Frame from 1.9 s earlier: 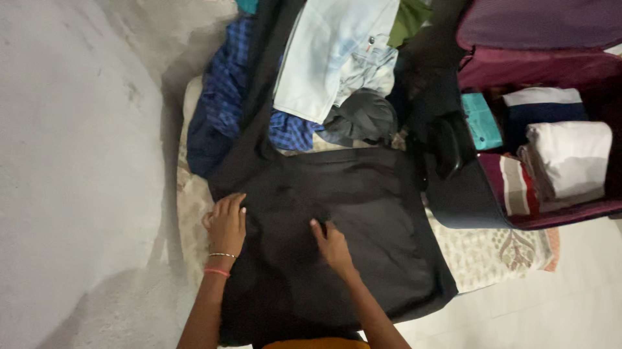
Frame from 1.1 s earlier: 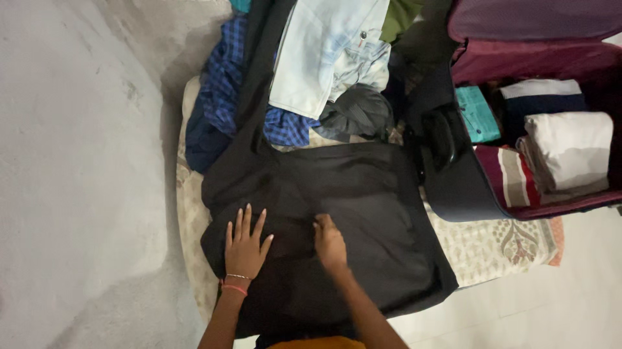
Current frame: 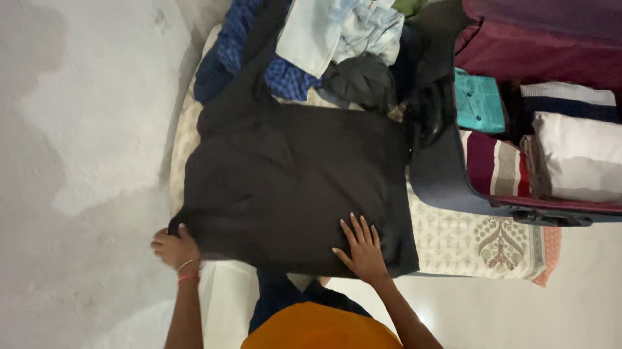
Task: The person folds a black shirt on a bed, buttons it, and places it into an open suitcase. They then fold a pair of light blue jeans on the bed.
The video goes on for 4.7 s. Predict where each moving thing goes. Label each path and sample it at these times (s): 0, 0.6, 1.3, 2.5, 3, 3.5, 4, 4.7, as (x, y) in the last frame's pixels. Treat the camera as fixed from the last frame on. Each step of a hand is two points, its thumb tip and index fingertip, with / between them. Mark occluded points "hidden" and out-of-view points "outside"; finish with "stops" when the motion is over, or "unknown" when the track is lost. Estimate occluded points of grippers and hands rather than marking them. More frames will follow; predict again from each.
black shirt: (296, 186) (300, 185) (299, 188) (299, 163) (293, 168) (292, 165) (300, 173) (301, 184)
left hand: (185, 226)/(166, 232) (275, 265)/(262, 240) (239, 270)/(251, 272) (215, 188)/(198, 179) (184, 201)/(172, 203) (177, 205)/(157, 220) (178, 219)/(170, 219) (192, 241)/(172, 230)
right hand: (333, 250)/(344, 221) (342, 284)/(341, 235) (357, 261)/(342, 243) (360, 187)/(366, 183) (397, 220)/(400, 220) (390, 219)/(392, 229) (407, 228)/(409, 225) (373, 228)/(375, 224)

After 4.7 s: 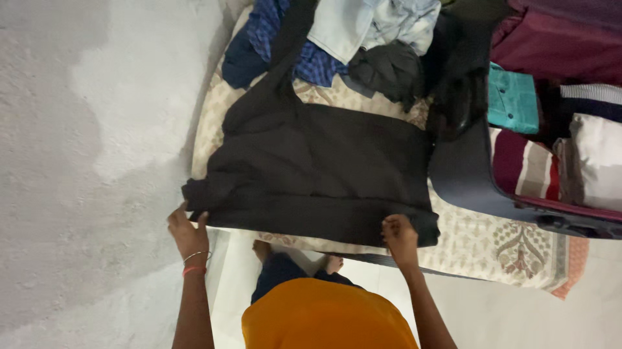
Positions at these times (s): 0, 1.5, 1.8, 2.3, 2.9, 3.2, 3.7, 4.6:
black shirt: (316, 173) (295, 166) (299, 167) (311, 173) (309, 171) (310, 173) (308, 171) (306, 184)
left hand: (205, 216)/(187, 203) (220, 177)/(252, 189) (196, 176)/(235, 183) (213, 197)/(230, 196) (205, 192)/(224, 191) (214, 196)/(219, 203) (226, 226)/(232, 191) (196, 230)/(224, 202)
right hand: (385, 223)/(388, 219) (286, 210)/(292, 190) (344, 208)/(344, 179) (381, 240)/(378, 213) (413, 227)/(408, 209) (398, 233)/(407, 216) (389, 247)/(389, 212) (402, 277)/(391, 239)

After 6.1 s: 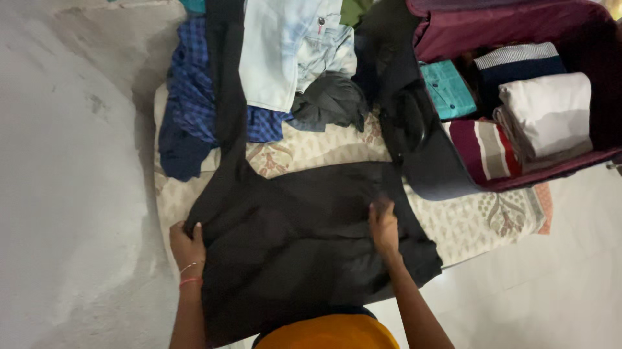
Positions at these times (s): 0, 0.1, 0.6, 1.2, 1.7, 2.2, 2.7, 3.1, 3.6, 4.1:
black shirt: (306, 244) (304, 247) (309, 241) (307, 251) (312, 267) (312, 273) (313, 261) stops
left hand: (200, 225)/(187, 226) (201, 221)/(185, 219) (216, 207)/(186, 198) (225, 235)/(214, 230) (237, 277)/(221, 269) (235, 274)/(216, 265) (238, 275)/(214, 256) (238, 269)/(217, 260) (239, 265)/(218, 259) (227, 260)/(221, 257)
right hand: (371, 208)/(381, 204) (374, 192)/(386, 183) (375, 174)/(381, 155) (386, 198)/(385, 181) (413, 220)/(407, 210) (385, 225)/(388, 207) (274, 201)/(275, 198) (245, 189)/(244, 194) (251, 225)/(253, 222) (290, 262)/(298, 255)

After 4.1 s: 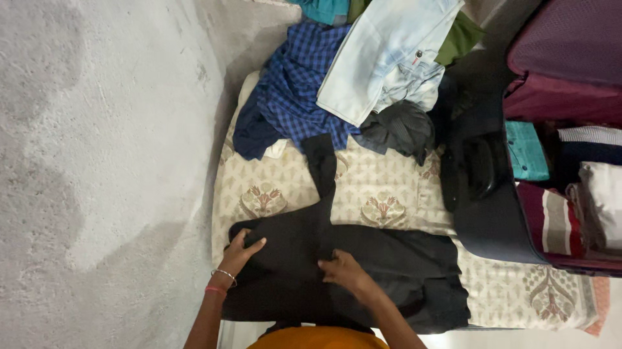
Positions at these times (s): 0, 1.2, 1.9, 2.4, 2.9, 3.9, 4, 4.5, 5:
black shirt: (340, 273) (340, 273) (340, 287) (343, 290) (344, 294) (342, 284) (342, 283) (339, 278) (345, 283)
left hand: (264, 240)/(256, 235) (271, 243)/(258, 235) (240, 246)/(250, 228) (243, 236)/(249, 219) (329, 293)/(327, 276) (325, 276)/(301, 243) (321, 274)/(294, 242) (309, 253)/(293, 235) (337, 264)/(319, 238)
right hand: (322, 262)/(329, 258) (348, 234)/(337, 234) (405, 278)/(388, 267) (458, 297)/(446, 277) (449, 293)/(434, 271) (448, 287)/(441, 275) (455, 283)/(445, 275) (456, 276)/(455, 267) (417, 272)/(436, 248)

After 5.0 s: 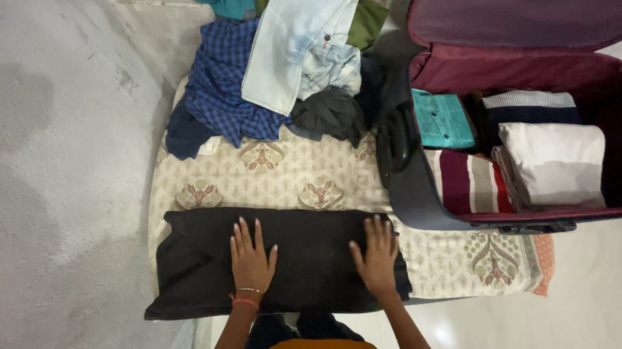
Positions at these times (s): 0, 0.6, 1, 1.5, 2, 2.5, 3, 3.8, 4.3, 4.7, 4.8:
black shirt: (280, 262) (280, 259) (280, 266) (282, 264) (249, 223) (255, 209) (254, 212) (256, 208) (236, 215) (202, 220) (203, 220)
left hand: (273, 244)/(251, 221) (213, 236)/(174, 229) (210, 238)/(185, 242) (204, 238)/(188, 230) (152, 191)/(136, 181) (225, 228)/(203, 202) (281, 215)/(259, 189) (310, 220)/(303, 190) (275, 215)/(289, 193) (166, 209)/(188, 196) (157, 210)/(177, 202)
right hand: (352, 245)/(369, 220) (357, 241)/(395, 226) (360, 246)/(395, 236) (369, 252)/(376, 241) (363, 207)/(373, 196) (319, 222)/(332, 200) (335, 215)/(375, 202) (329, 203)/(336, 180) (280, 196)/(296, 175) (172, 208)/(197, 178) (160, 213)/(187, 185)

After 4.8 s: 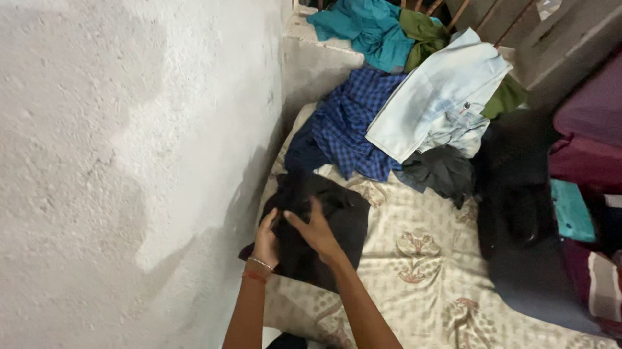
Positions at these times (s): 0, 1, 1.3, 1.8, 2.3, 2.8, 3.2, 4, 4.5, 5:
black shirt: (313, 233) (307, 225) (311, 229) (397, 227) (403, 235) (410, 231) (409, 228) (397, 235) stops
left hand: (272, 210)/(283, 206) (282, 224)/(253, 211) (285, 222)/(270, 204) (368, 281)/(349, 269) (375, 257)/(378, 242) (373, 250)/(382, 244) (375, 257)/(383, 248) (389, 215)/(387, 212) (397, 211)/(391, 212) (403, 210)/(398, 212)
right hand: (289, 216)/(310, 195) (346, 222)/(360, 229) (349, 225)/(352, 224) (432, 198)/(441, 181) (397, 257)/(410, 238) (408, 269)/(408, 257) (414, 263)/(410, 258) (399, 224)/(397, 227) (407, 221)/(410, 218) (414, 220)/(411, 217)

